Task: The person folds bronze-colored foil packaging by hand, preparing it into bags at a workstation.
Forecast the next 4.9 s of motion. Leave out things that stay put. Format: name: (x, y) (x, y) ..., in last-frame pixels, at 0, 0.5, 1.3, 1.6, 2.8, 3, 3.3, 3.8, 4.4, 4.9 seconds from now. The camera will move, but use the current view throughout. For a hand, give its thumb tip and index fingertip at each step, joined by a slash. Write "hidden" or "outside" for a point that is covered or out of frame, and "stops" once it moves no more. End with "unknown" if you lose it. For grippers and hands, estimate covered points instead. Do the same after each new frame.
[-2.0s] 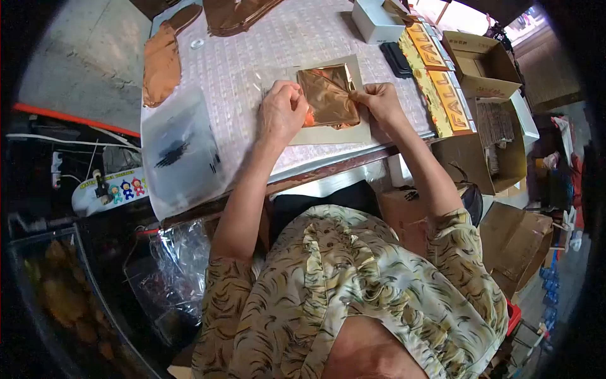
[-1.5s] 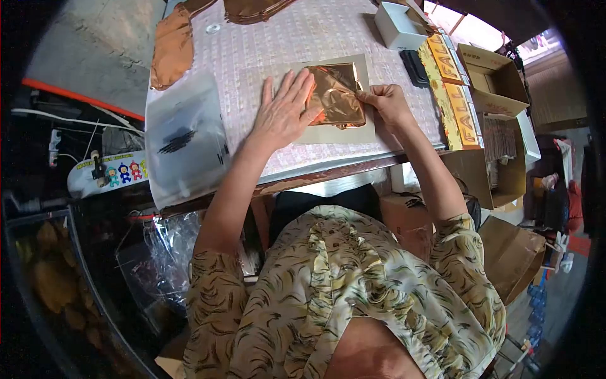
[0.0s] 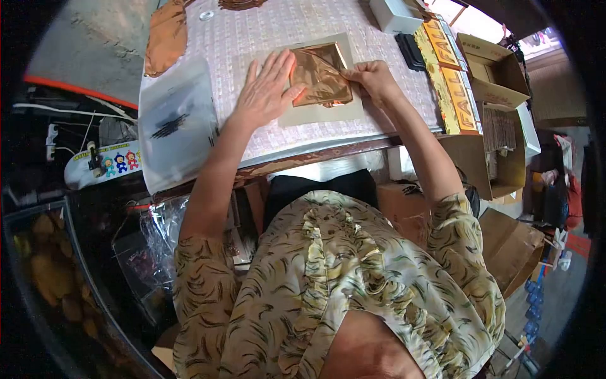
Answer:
bronze foil on backing card in clear bag: (319, 78) (317, 77) (316, 80) (315, 75) (308, 73) stops
left hand: (303, 88)/(291, 53) (304, 84)/(293, 50) (312, 78)/(307, 47) (312, 81)/(306, 50) (315, 83)/(314, 58) (314, 84)/(314, 57) (315, 86)/(314, 57) (316, 84)/(314, 56) (316, 84)/(314, 56) (316, 82)/(316, 52)
right hand: (342, 71)/(347, 81) (342, 66)/(351, 68) (322, 78)/(324, 49) (337, 68)/(333, 45) (326, 25)/(320, 32) (322, 28)/(316, 34) (321, 28)/(315, 33) (324, 26)/(319, 32) (321, 28)/(316, 34) (311, 29)/(313, 39)

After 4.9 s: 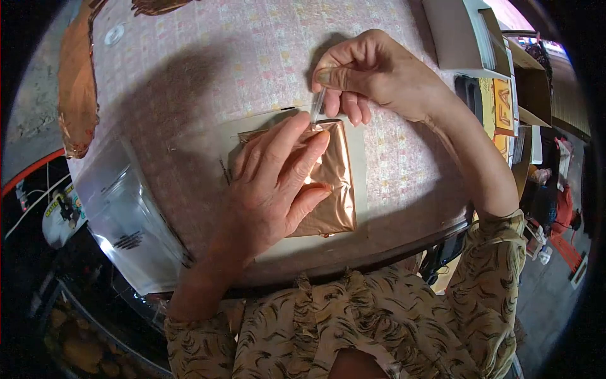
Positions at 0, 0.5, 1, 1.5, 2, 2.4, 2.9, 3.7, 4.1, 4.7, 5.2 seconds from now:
bronze foil on backing card in clear bag: (309, 183) (319, 195) (319, 196) (310, 192) (318, 194) (318, 191) (320, 187) (319, 193) (321, 190) (320, 191) hidden
clear plastic straw: (317, 104) (373, 116) hidden hidden hidden (382, 230) (354, 243) (353, 237) (346, 241) (340, 245) (347, 246)
left hand: (320, 193)/(325, 136) (323, 195)/(328, 143) (318, 186)/(313, 136) (299, 182)/(294, 119) (328, 178)/(338, 131) (341, 194)/(350, 143) (338, 190)/(347, 140) (343, 198)/(351, 144) (342, 195)/(350, 145) (344, 201)/(353, 149) unknown
right hand: (314, 74)/(317, 92) (410, 100)/(384, 100) (355, 175)/(337, 134) (356, 168)/(337, 122) (367, 171)/(357, 137) (400, 240)/(402, 227) (370, 252)/(374, 240) (378, 248)/(373, 237) (361, 252)/(361, 244) (355, 256)/(356, 247) (368, 259)/(367, 249)

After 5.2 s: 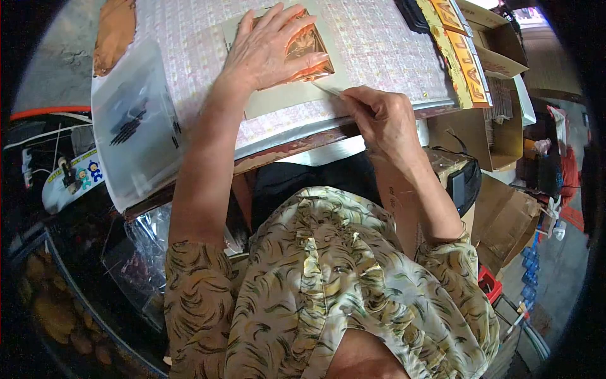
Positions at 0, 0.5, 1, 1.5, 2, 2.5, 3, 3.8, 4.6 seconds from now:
clear plastic straw: (328, 89) (324, 84) (316, 83) (320, 95) (324, 95) (329, 77) hidden hidden hidden
right hand: (352, 104)/(348, 94) (341, 98)/(341, 91) (326, 97)/(329, 94) (345, 99)/(344, 89) (346, 95)/(343, 84) (348, 78)/(344, 69) (331, 45)/(330, 44) (326, 47)/(325, 55) (344, 57)/(326, 37)

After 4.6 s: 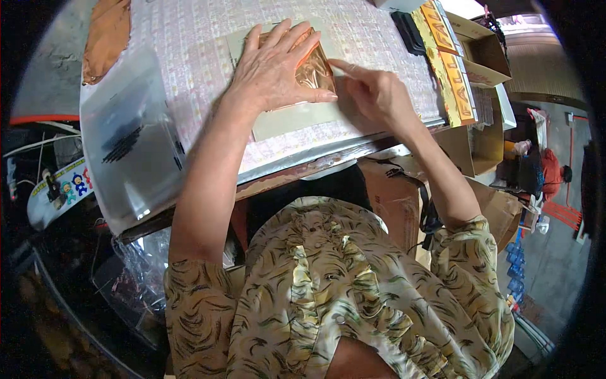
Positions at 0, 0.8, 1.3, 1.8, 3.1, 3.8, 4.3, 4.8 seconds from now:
bronze foil on backing card in clear bag: (305, 78) (307, 76) (306, 72) (306, 72) (321, 54) (293, 92) (294, 90) (315, 74)
left hand: (327, 101)/(314, 33) (324, 101)/(317, 32) (325, 104)/(315, 30) (330, 103)/(311, 23) (206, 82)/(232, 46) (312, 82)/(331, 77) (327, 81)/(347, 60) (295, 76)/(293, 61)
right hand: (351, 81)/(335, 60) (353, 94)/(341, 65) (348, 66)/(347, 63) (332, 57)/(332, 62) (373, 69)/(373, 78) (358, 109)/(354, 120) (356, 111)/(348, 117) (375, 102)/(368, 113)

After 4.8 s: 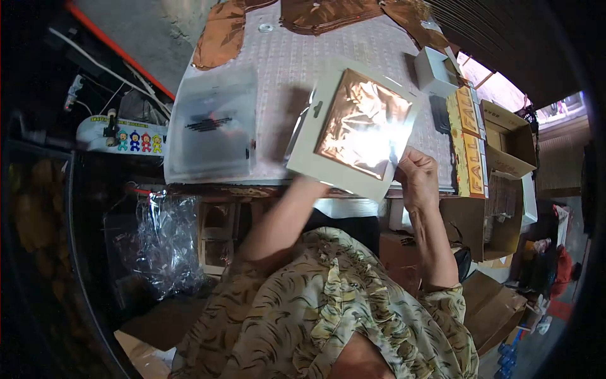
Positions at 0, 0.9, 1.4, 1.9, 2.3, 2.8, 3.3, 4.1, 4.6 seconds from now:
bronze foil on backing card in clear bag: (360, 127) (369, 139) (363, 141) (378, 144) (363, 171) (360, 158) (354, 165) (352, 168) (363, 171)
left hand: (348, 126)/(349, 117) (323, 112)/(349, 107) (364, 138)/(383, 132) (317, 118)/(339, 118) (373, 114)/(369, 113) (329, 103)/(334, 110) (317, 109)/(331, 112) (317, 100)/(339, 103) (342, 118)/(357, 121)
right hand: (392, 151)/(386, 157) (400, 163)/(395, 166) (393, 167)/(388, 169) (409, 163)/(409, 177) (396, 156)/(397, 161) (413, 125)/(408, 129) (391, 131)/(396, 139) (403, 129)/(394, 125) (399, 126)/(406, 108)

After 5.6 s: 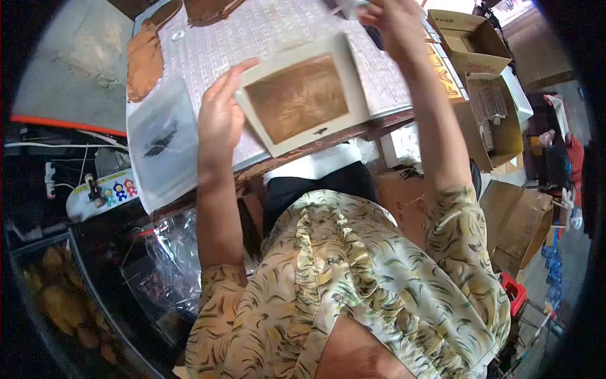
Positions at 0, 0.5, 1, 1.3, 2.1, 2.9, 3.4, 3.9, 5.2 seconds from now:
bronze foil on backing card in clear bag: (298, 99) (279, 93) (286, 95) (293, 96) (283, 97) stops
left hand: (233, 70)/(255, 62) (221, 67)/(239, 62) (248, 90)/(246, 73) (272, 105)/(270, 79) (277, 108)/(270, 77) (244, 80)/(241, 72) (242, 76)/(242, 74) (235, 89)/(246, 80) (260, 61)/(255, 62)
right hand: outside (411, 171)/(409, 159) (406, 163)/(415, 159) (405, 142)/(412, 147) (291, 97)/(289, 70) (301, 59)/(297, 39) (308, 58)/(304, 55) (308, 56)/(306, 55) (312, 77)/(315, 51)

